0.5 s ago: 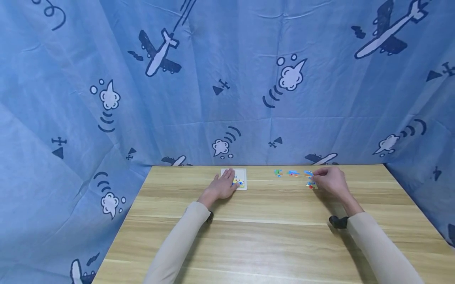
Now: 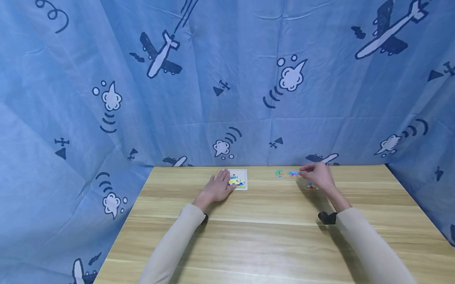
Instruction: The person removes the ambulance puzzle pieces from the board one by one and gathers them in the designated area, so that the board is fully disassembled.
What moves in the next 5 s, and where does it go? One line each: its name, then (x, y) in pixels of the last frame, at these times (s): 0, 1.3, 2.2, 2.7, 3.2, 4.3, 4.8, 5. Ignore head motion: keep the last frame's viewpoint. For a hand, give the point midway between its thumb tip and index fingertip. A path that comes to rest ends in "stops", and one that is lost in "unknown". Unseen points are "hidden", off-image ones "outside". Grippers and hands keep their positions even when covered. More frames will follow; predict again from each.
yellow and blue center puzzle piece with red tab: (234, 180) (234, 180) (234, 180) (233, 180) (233, 181) (233, 177) (245, 174) (251, 173)
right hand: (307, 172) (247, 174) (241, 178) (241, 178) (243, 176) (244, 174) (255, 170) (262, 170)

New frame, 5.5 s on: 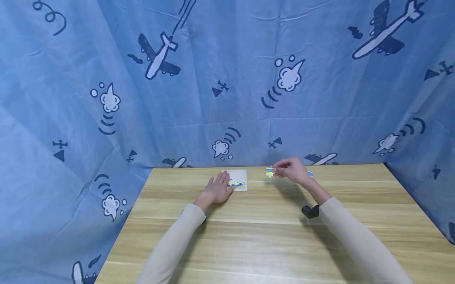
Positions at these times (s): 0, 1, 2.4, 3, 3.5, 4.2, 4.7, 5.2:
yellow and blue center puzzle piece with red tab: (270, 172) (297, 184) stops
right hand: (281, 169) (308, 180) (304, 181) (301, 175) (278, 168) (242, 175) (237, 179) (237, 178)

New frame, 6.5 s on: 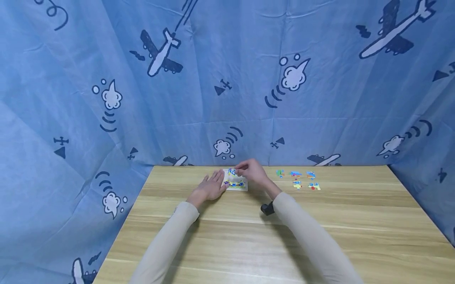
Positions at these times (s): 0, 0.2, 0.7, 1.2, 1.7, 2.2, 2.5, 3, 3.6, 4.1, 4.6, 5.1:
blue and white puzzle piece: (232, 171) (239, 170) (260, 170) (276, 178) (283, 181) stops
right hand: (243, 171) (250, 169) (271, 169) (286, 175) (294, 179) (292, 180) (292, 180) (291, 181) (290, 177) (270, 174) (252, 180) (249, 184)

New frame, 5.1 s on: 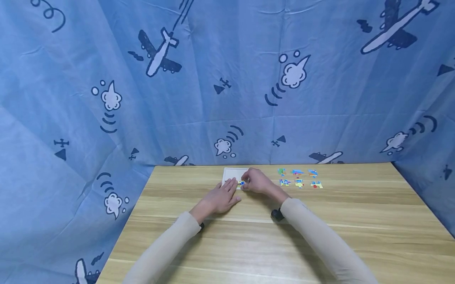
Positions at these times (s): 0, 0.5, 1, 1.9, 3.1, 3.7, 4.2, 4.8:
yellow corner puzzle piece with blue wheel: (242, 184) (243, 184) (243, 183) (247, 173) (280, 170) (293, 179) (312, 187) (325, 195)
right hand: (250, 184) (250, 184) (251, 183) (257, 173) (291, 169) (304, 178) (322, 185) (335, 194)

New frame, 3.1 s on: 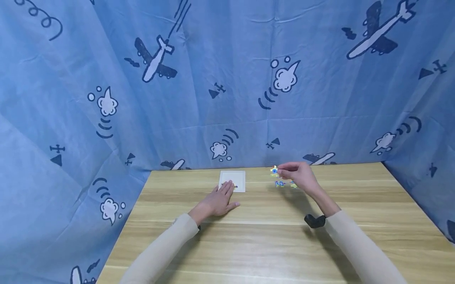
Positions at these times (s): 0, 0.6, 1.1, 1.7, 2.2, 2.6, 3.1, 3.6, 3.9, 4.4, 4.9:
yellow corner puzzle piece with blue wheel: (274, 171) (288, 180) (306, 187) (318, 195) (315, 196) stops
right hand: (285, 170) (298, 179) (316, 185) (328, 193) (326, 194) (326, 196) (326, 194) (305, 175) (284, 173) (252, 177) (239, 184)

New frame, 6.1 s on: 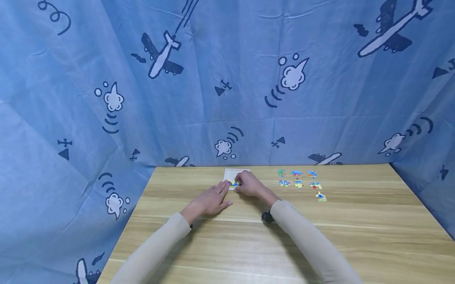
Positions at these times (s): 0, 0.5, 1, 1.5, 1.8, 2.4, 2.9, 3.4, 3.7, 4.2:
yellow edge puzzle piece with dark tab: (236, 185) (235, 185) (236, 184) (245, 179) (256, 176) (283, 180) (299, 191) (303, 196) stops
right hand: (243, 186) (245, 184) (247, 181) (257, 177) (269, 176) (295, 177) (311, 189) (314, 195) stops

